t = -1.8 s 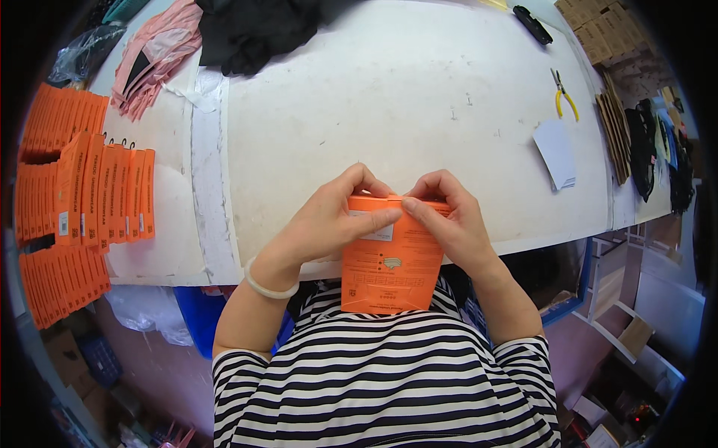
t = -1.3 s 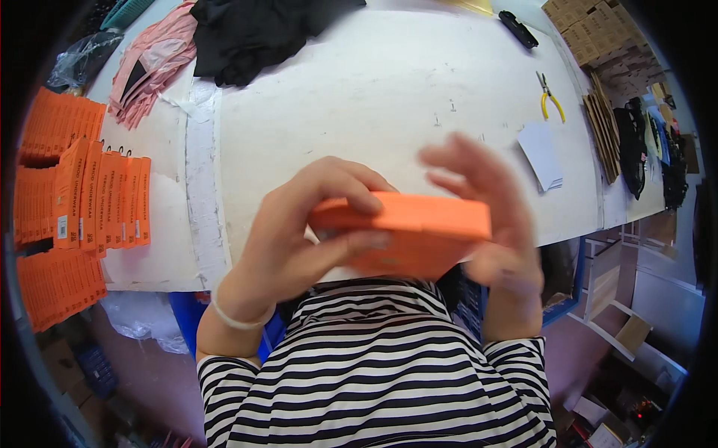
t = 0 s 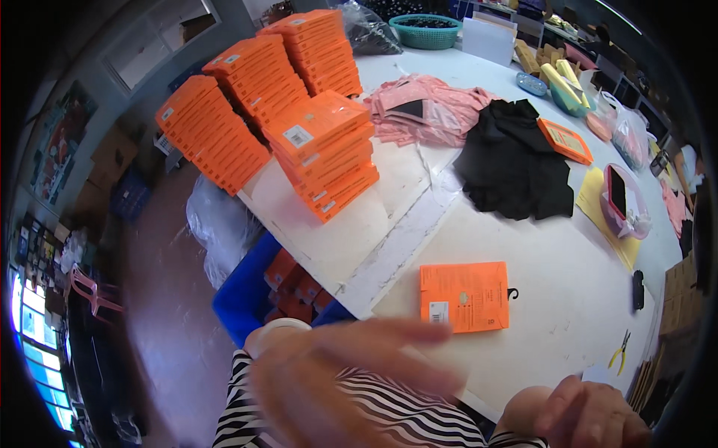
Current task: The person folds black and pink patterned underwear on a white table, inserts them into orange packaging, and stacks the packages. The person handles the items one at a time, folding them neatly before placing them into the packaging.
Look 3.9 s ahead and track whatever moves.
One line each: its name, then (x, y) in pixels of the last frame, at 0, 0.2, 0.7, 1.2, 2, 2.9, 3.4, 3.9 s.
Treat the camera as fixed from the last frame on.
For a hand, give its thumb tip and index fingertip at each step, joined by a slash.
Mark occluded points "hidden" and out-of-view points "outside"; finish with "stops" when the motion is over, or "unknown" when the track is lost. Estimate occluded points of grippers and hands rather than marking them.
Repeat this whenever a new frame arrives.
orange package with hook: (463, 297) (463, 297) (463, 297) (452, 300) (305, 117) (397, 263) (422, 204) (336, 70)
bunch of closed orange packages: (320, 132) (320, 132) (320, 132) (320, 132) (312, 146) (412, 230) (423, 160) (330, 90)
left hand: (378, 428)/(419, 375) (206, 379)/(223, 332) (397, 300)/(405, 272) (445, 291)/(448, 265) (290, 104)/(299, 121) (372, 279)/(352, 184) (352, 230)/(337, 145) (271, 168)/(289, 168)

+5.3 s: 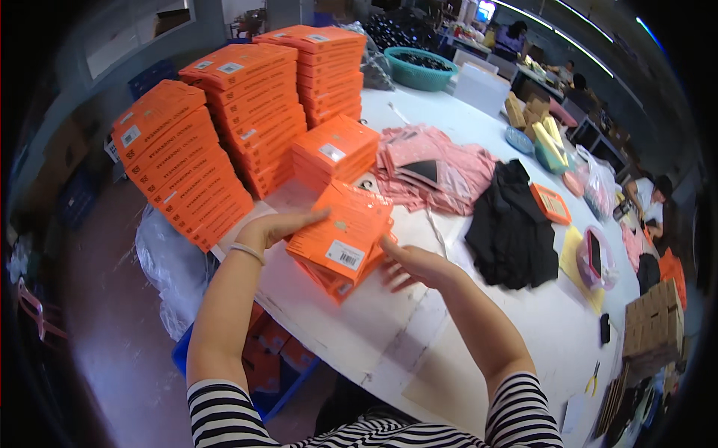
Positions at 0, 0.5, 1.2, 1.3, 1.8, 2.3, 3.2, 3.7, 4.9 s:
bunch of closed orange packages: (342, 237) (376, 262) (408, 249) (402, 202) (346, 119) (339, 117) (345, 118) stops
left hand: (333, 215)/(327, 223) (366, 310)/(353, 245) (334, 287)/(308, 237) (334, 286)/(310, 252) (331, 288)/(324, 273) (329, 289)/(323, 276) (320, 282)/(318, 272) (225, 344)/(218, 338) (309, 364)/(300, 373)
right hand: (381, 238)/(380, 268) (382, 310)/(413, 221) (423, 264)/(417, 228) (427, 207)/(416, 193) (354, 101)/(361, 115) (343, 93)/(349, 110) (486, 260)/(512, 242) (439, 277)/(436, 260) (305, 306)/(283, 278)

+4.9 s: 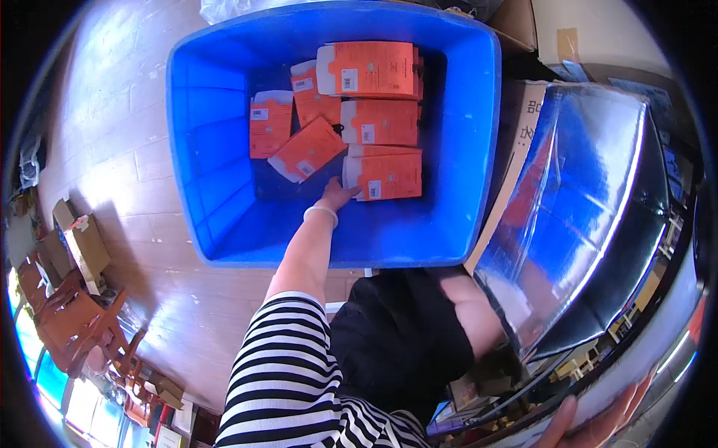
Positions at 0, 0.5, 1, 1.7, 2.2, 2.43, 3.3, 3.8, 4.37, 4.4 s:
bunch of open orange boxes: (384, 172) (385, 176) (382, 180) (619, 412) (642, 388) (631, 379) stops
bunch of open orange boxes: (370, 69) (370, 69) (370, 69) (370, 69) (370, 69) (370, 69) (376, 76) (390, 87) (381, 112) (379, 112)
left hand: (362, 188)/(336, 178) (366, 184)/(349, 182) (362, 191)/(353, 178) outside/(242, 419) (611, 427)/(640, 390) (563, 430)/(601, 380) (338, 76)/(332, 89) (364, 93)/(352, 91) (333, 142)/(325, 117) (323, 150)/(315, 123)
right hand: (574, 398)/(627, 378) (567, 398)/(623, 373) (574, 387)/(617, 363) (512, 429)/(525, 441) (544, 415)/(550, 381) (524, 405)/(534, 401) (534, 436)/(531, 423) (537, 433)/(537, 421) (522, 414)/(526, 413) (522, 411)/(528, 410)

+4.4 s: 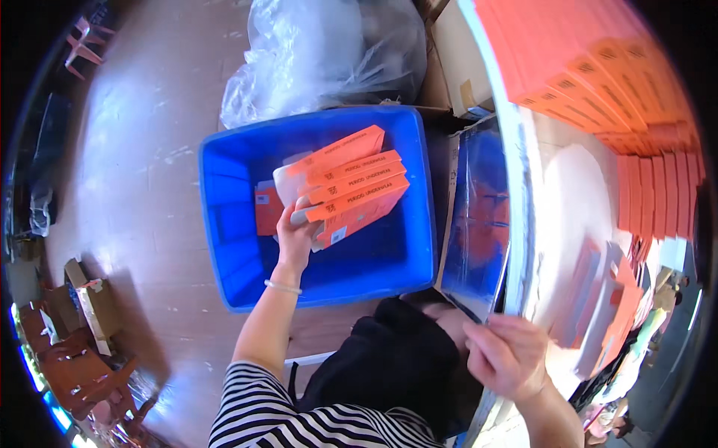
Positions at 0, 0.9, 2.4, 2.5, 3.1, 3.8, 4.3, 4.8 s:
bunch of open orange boxes: (348, 186) (651, 289) (650, 305) stops
open orange box with hook: (303, 228) (303, 228) (303, 228) (303, 228) (331, 246) (349, 252) (306, 144) (675, 233)
left hand: (315, 215)/(307, 198) (545, 328)/(572, 311) (312, 207)/(300, 196) (308, 227)/(296, 211) (320, 255)/(310, 235) (336, 255)/(338, 251) (185, 240)/(170, 143) unknown
right hand: (478, 339)/(472, 326) (433, 287)/(435, 281) (487, 314)/(487, 302) (491, 324)/(491, 308) (488, 343)/(493, 334) (486, 324)/(484, 307) (437, 292)/(447, 282) (495, 440)/(505, 433)

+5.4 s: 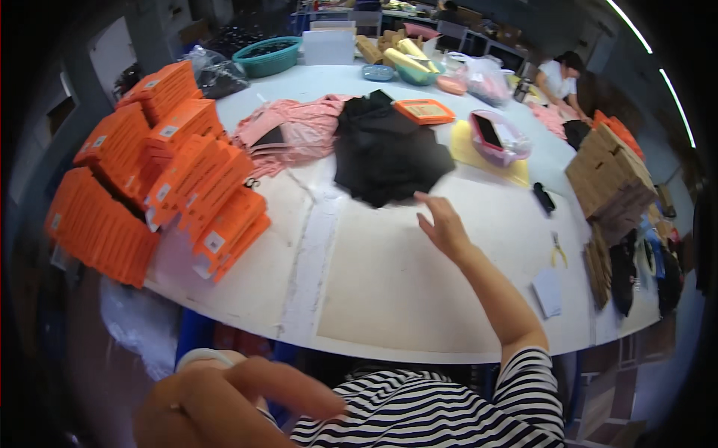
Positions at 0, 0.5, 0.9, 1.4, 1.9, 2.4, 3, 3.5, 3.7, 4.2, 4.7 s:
black underwear: (398, 162) (398, 162) (398, 162) (411, 169) (492, 178) (538, 211) (427, 299) (419, 298) (421, 297) (425, 293) (454, 259)
left hand: outside (368, 296)/(374, 270) (372, 258)/(373, 248) (370, 202)/(372, 184) (350, 192)/(350, 179) (359, 190)/(368, 183) (381, 271)/(389, 259) (383, 272)/(390, 266) (375, 270)/(379, 264) (362, 237)/(364, 230) (380, 199)/(378, 187)
right hand: (420, 216)/(418, 195) (416, 181)/(413, 172) (426, 178)/(427, 165) (441, 194)/(456, 192) (547, 171)/(555, 159) (584, 166)/(581, 155) (438, 338)/(433, 319) (456, 264)/(452, 252) (463, 265)/(464, 253) (492, 242)/(499, 240) (546, 224)/(552, 219)

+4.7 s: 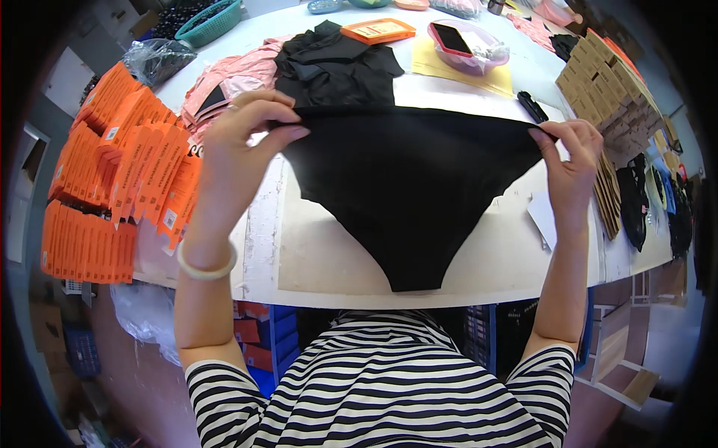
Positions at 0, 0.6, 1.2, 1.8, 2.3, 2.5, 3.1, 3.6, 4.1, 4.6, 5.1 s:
black underwear: (409, 185) (384, 275) (372, 245) (372, 242) (383, 297) (375, 249) (373, 248) (372, 332) (410, 225) (414, 217) (416, 218)
left hand: (299, 130)/(293, 117) (226, 210)/(218, 189) (290, 191)/(281, 188) (290, 184)/(285, 180) (239, 214)/(241, 211) (282, 196)/(278, 193) (294, 191)/(283, 187) (109, 261)/(111, 243) (327, 145)/(323, 127) (338, 156)/(355, 146) (346, 156)/(368, 145)
right hand: (535, 135)/(543, 129) (522, 229)/(521, 226) (456, 195)/(464, 205) (475, 186)/(480, 191) (517, 223)/(517, 222) (466, 198)/(470, 205) (466, 194)/(471, 204) (651, 239)/(649, 224) (498, 152)/(503, 157) (530, 189)/(539, 183) (553, 231)/(556, 229)

